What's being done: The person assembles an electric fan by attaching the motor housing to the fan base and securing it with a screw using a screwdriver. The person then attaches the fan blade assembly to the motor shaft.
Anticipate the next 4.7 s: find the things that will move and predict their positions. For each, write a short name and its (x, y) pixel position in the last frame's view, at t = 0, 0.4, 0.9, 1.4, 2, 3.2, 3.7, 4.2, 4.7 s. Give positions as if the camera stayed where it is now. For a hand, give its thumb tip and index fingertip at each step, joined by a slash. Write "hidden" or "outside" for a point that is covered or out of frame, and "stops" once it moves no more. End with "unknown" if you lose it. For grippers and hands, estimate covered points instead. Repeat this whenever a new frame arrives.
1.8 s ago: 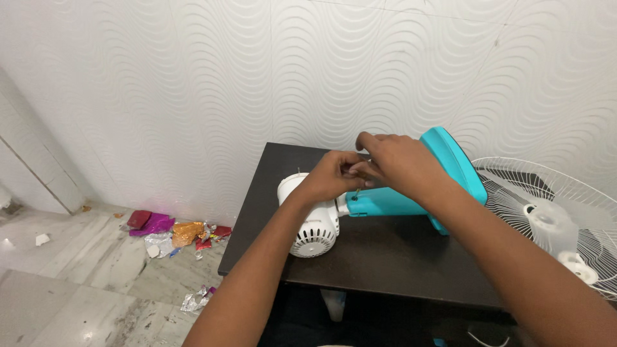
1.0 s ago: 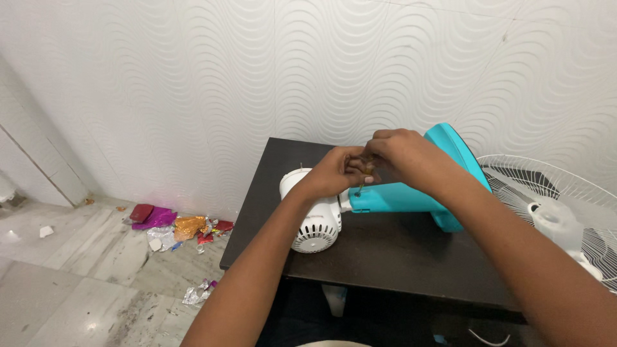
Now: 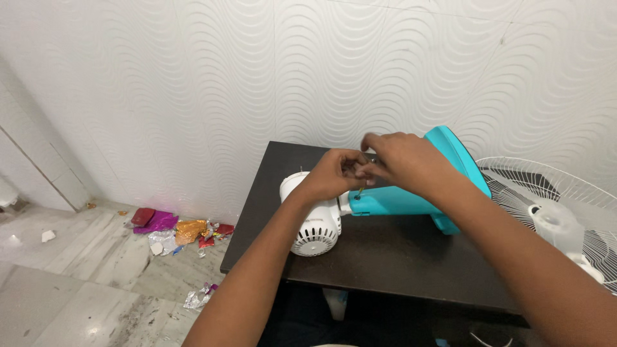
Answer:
teal fan stand with white motor housing: (389, 201) (389, 201) (389, 201) (389, 201) (389, 201) (389, 201) (402, 204) (393, 201) (384, 195)
yellow-handled screwdriver: (366, 176) (366, 178) (366, 179) (369, 172) (368, 176) (446, 240) (464, 255) (462, 254) (459, 253)
left hand: (370, 186)/(372, 173) (373, 192)/(372, 179) (375, 195)/(381, 176) (372, 191)/(377, 175) (373, 189)/(380, 164) (372, 206)/(372, 172) (334, 229)/(345, 191) (346, 218)/(327, 170) (315, 204)/(273, 172)
right hand: (362, 172)/(372, 154) (355, 172)/(376, 172) (364, 164)/(385, 170) (374, 172)/(368, 162) (372, 167)/(379, 160) (461, 250)/(463, 235) (463, 275)/(467, 264) (396, 235)/(396, 197) (369, 231)/(362, 211)

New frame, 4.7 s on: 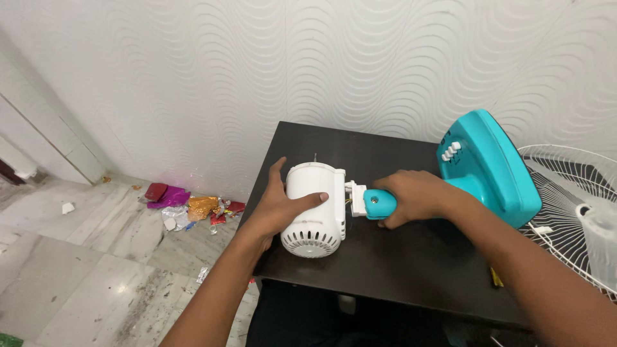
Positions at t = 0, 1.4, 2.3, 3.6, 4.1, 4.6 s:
teal fan stand with white motor housing: (410, 200) (416, 157) (415, 166) stops
small metal screw: hidden (355, 190) hidden (333, 143) (334, 146) (330, 143)
left hand: (326, 199)/(280, 161) (339, 172)/(297, 116) (340, 177)/(299, 123) (346, 190)/(321, 143) stops
right hand: (387, 229)/(379, 205) (369, 171)/(372, 131) (359, 196)/(357, 191) (341, 145)/(337, 139) stops

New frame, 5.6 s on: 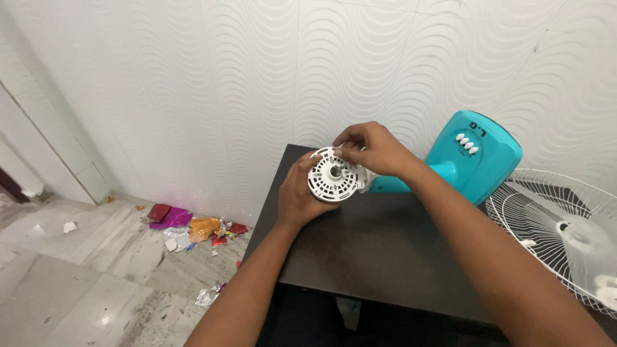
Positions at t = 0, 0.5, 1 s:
yellow-handled screwdriver: hidden (486, 276) (454, 196)
right hand: (337, 154)/(336, 147) (476, 257)/(493, 252) (460, 203)/(466, 189)

